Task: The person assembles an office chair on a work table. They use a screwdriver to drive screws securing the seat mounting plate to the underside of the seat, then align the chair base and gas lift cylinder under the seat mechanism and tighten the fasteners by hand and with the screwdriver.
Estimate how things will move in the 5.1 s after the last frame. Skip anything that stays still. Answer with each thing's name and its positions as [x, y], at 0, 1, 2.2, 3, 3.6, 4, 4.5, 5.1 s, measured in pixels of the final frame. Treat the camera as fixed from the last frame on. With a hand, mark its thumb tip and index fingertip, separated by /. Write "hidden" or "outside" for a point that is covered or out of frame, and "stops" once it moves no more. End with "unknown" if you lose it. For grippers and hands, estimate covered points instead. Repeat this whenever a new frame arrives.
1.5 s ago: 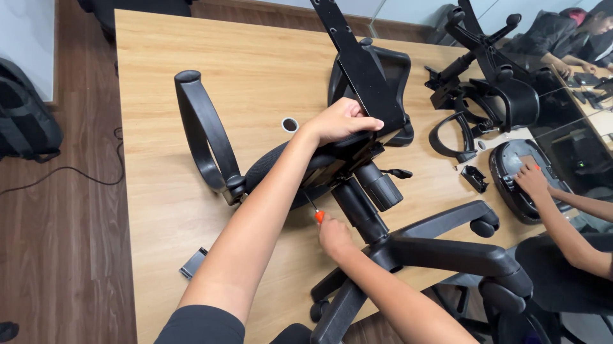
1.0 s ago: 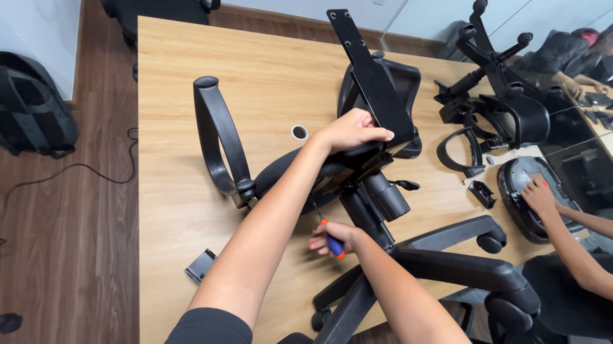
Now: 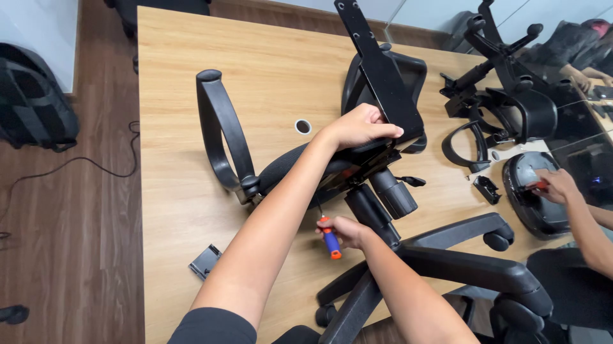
left hand: [399, 133]/[390, 136] [394, 132]/[389, 134] [394, 132]/[388, 134] [385, 124]/[385, 118] [387, 130]/[389, 128] [386, 128]/[388, 126] [385, 129]/[388, 122] [381, 110]/[385, 111]
right hand: [319, 223]/[321, 230] [321, 220]/[329, 225] [316, 221]/[329, 223] [315, 219]/[314, 226] [310, 224]/[311, 238] [320, 225]/[330, 226] [323, 221]/[322, 228] [310, 222]/[310, 232]

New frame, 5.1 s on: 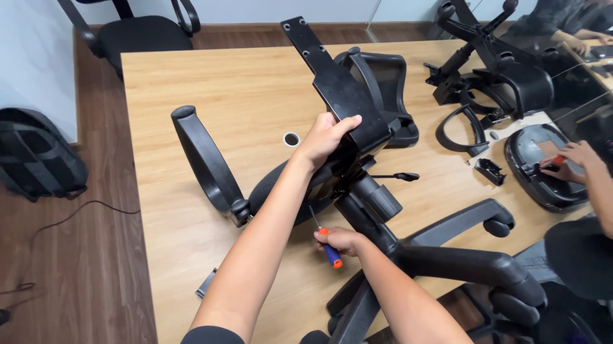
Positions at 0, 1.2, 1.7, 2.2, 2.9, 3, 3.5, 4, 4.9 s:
left hand: [358, 118]/[363, 118] [354, 135]/[357, 116] stops
right hand: [315, 233]/[317, 242] [328, 229]/[328, 235] [324, 235]/[337, 228] [327, 233]/[325, 233] [324, 232]/[320, 233] [323, 235]/[323, 236] [325, 234]/[321, 233] [324, 236]/[328, 234] [308, 225]/[306, 227]

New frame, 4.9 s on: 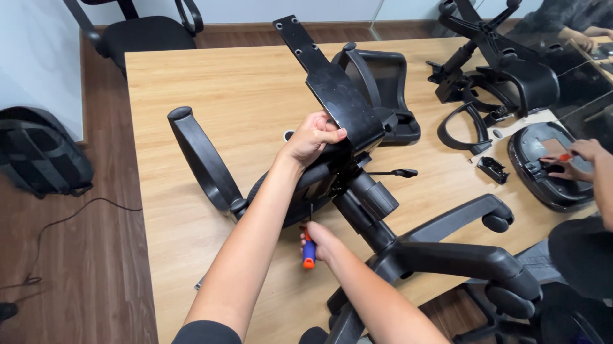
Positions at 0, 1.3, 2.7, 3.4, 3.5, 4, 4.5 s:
orange and blue screwdriver: [309, 239] [309, 220] [321, 238] [338, 236] [339, 237] [340, 234] [326, 242]
black chair seat with armrests: [311, 181] [311, 181] [333, 161] [362, 167] [365, 166] [354, 173] [354, 173]
wheeled chair base with gas lift, mechanism and bracket: [365, 220] [369, 217] [367, 218] [387, 224] [388, 225] [383, 224] [371, 231]
small black screw: hidden hidden hidden [316, 227] [316, 227] [318, 226] [302, 240]
left hand: [345, 134]/[349, 116] [344, 135]/[347, 121] [345, 108]/[343, 110] [346, 122]/[321, 130] [342, 129]/[320, 133] [320, 125]/[307, 126] [292, 145]/[281, 145]
right hand: [303, 226]/[301, 228] [311, 199]/[312, 200] [306, 227]/[309, 228] [322, 225]/[319, 229] [324, 225]/[321, 229] [326, 221]/[320, 224] [310, 238]/[303, 240]

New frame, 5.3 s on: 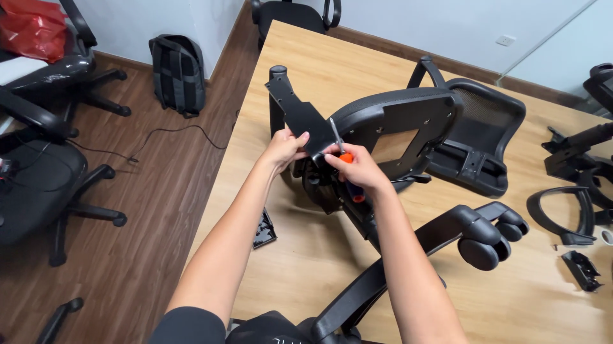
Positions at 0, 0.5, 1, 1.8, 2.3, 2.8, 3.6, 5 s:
orange and blue screwdriver: [346, 160] [341, 157] [337, 159] [341, 163] [339, 162] [329, 164] [333, 164] [348, 173]
black chair seat with armrests: [385, 145] [385, 145] [385, 145] [385, 145] [385, 145] [385, 145] [385, 145] [385, 120]
wheeled chair base with gas lift, mechanism and bracket: [372, 227] [369, 220] [370, 215] [374, 219] [373, 216] [387, 211] [387, 204] [405, 206]
small black screw: [323, 163] [319, 148] [315, 154] [317, 160] hidden hidden hidden hidden
left hand: [309, 133]/[310, 131] [300, 140]/[302, 138] [295, 142]/[295, 141] [314, 160]/[314, 158] [272, 187]/[269, 184] [269, 211]/[268, 207] [316, 155]/[323, 125] [361, 114]/[359, 71]
right hand: [328, 155]/[326, 152] [321, 153]/[320, 151] [318, 157]/[316, 155] [320, 165]/[319, 163] [318, 166]/[320, 161] [311, 168]/[310, 149] [323, 169]/[338, 130] [338, 180]/[349, 152]

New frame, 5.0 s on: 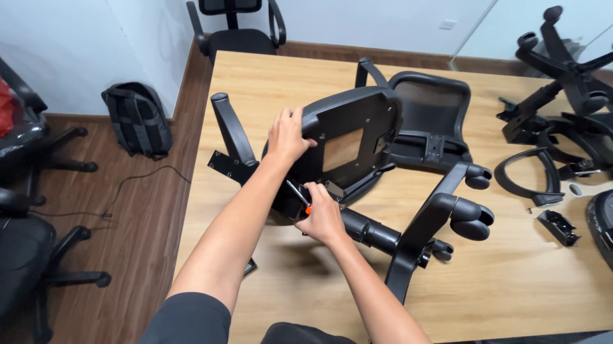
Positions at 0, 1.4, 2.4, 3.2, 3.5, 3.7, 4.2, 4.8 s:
orange and blue screwdriver: [308, 208] [308, 203] [313, 206] [320, 201] [319, 202] [325, 204] [337, 200] [332, 204]
black chair seat with armrests: [337, 147] [311, 112] [316, 110] stops
wheeled chair base with gas lift, mechanism and bracket: [369, 231] [363, 233] [375, 234] [381, 231] [384, 228] [381, 224] [381, 221] [380, 215]
left hand: [313, 146]/[301, 107] [288, 108]/[275, 74] [286, 169]/[281, 176] [292, 173]/[288, 177] [290, 172]/[286, 176] [282, 175]/[279, 181] [275, 179]/[271, 187] [276, 187]/[272, 200]
right hand: [299, 217]/[305, 188] [296, 212]/[303, 184] [302, 218]/[308, 183] [309, 214]/[313, 181] [308, 215]/[312, 179] [306, 217]/[311, 181] [323, 201]/[330, 181] [321, 205]/[327, 189]

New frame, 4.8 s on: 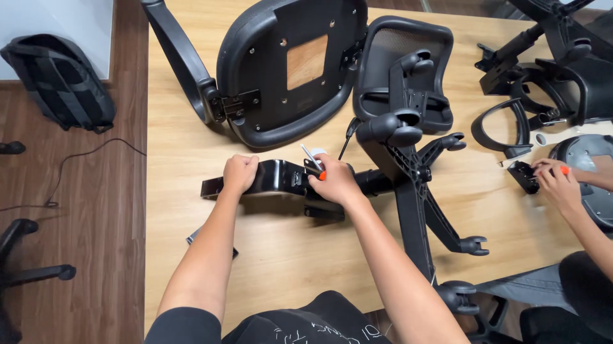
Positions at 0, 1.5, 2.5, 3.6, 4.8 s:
orange and blue screwdriver: [322, 174] [340, 154] [351, 167] [341, 160] [376, 169]
left hand: [255, 156]/[251, 171] [343, 188]/[334, 169] [426, 281]/[425, 273] [372, 168]/[370, 163] [342, 188]/[346, 167]
right hand: [311, 177]/[315, 157] [336, 166]/[323, 131] [348, 189]/[325, 153] [346, 168]/[334, 153] [388, 175]/[369, 162]

